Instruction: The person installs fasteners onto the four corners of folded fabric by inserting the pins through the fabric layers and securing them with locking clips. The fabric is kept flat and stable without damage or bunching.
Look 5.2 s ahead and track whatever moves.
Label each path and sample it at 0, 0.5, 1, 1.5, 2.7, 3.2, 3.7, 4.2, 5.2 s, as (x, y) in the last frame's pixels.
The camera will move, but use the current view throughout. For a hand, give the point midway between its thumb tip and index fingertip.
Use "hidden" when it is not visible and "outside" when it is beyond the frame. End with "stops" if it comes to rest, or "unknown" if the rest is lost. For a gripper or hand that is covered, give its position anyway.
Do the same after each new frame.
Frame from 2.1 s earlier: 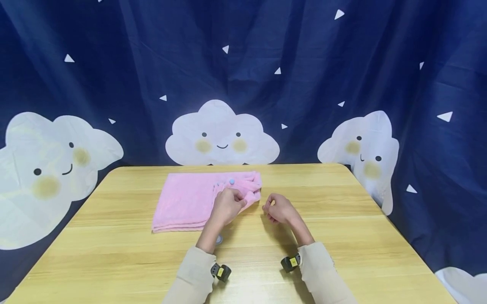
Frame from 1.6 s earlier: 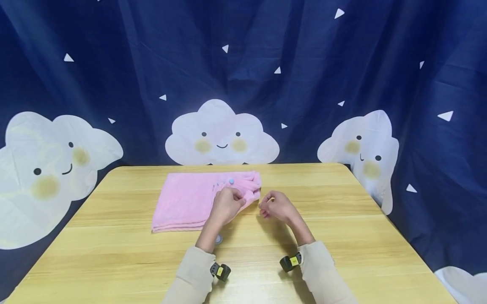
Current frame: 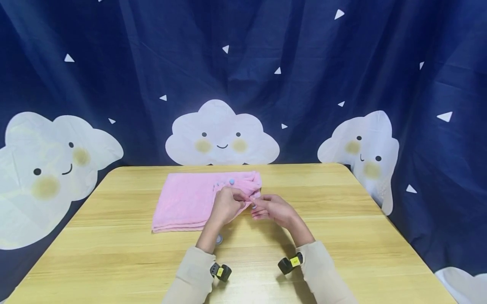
left hand: (245, 204) (246, 205) (246, 206) (246, 206) (246, 208) (246, 207) (244, 206) (224, 221) (217, 236)

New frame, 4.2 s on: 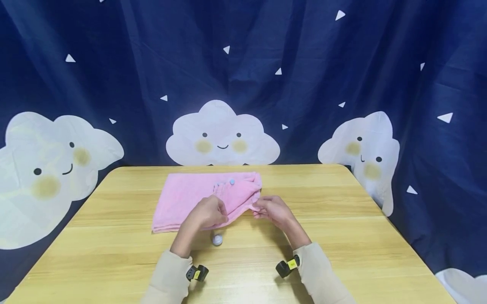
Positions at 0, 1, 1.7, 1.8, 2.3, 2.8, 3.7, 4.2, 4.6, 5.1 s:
round light blue fastener cap: (218, 240) (217, 241) (227, 226) (230, 222) (236, 204) (243, 194) (247, 194) (249, 197) (249, 198) (250, 200)
left hand: (225, 221) (217, 237) (226, 226) (228, 224) (238, 209) (243, 194) (246, 196) (248, 198) stops

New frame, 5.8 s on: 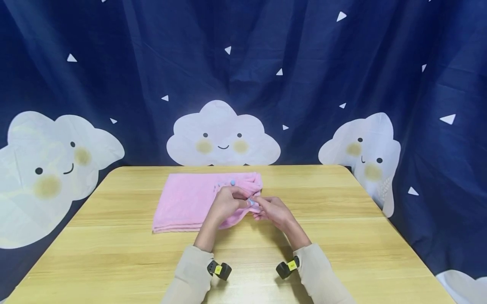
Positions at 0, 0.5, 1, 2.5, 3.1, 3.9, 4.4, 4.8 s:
round light blue fastener cap: (252, 203) (253, 204) (254, 205) (260, 220) stops
left hand: (248, 202) (249, 204) (249, 205) (239, 195) (228, 193) (242, 208) (247, 210) (248, 207)

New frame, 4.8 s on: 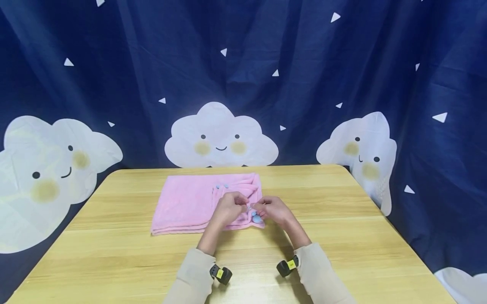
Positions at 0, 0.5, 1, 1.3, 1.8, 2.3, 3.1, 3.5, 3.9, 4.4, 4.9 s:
left hand: (246, 208) (248, 211) (249, 214) (239, 199) (226, 193) (226, 193) (228, 199) (245, 208) (252, 218) (250, 219) (229, 195)

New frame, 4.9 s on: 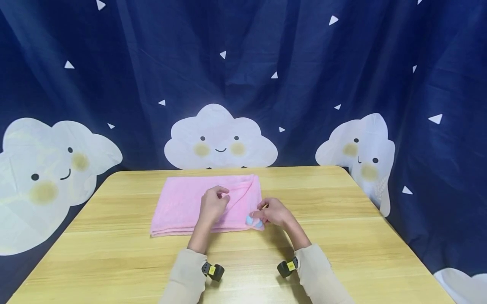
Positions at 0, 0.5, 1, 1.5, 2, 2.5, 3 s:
left hand: (228, 196) (222, 196) (222, 199) (234, 199) (251, 207) (252, 214) (254, 216)

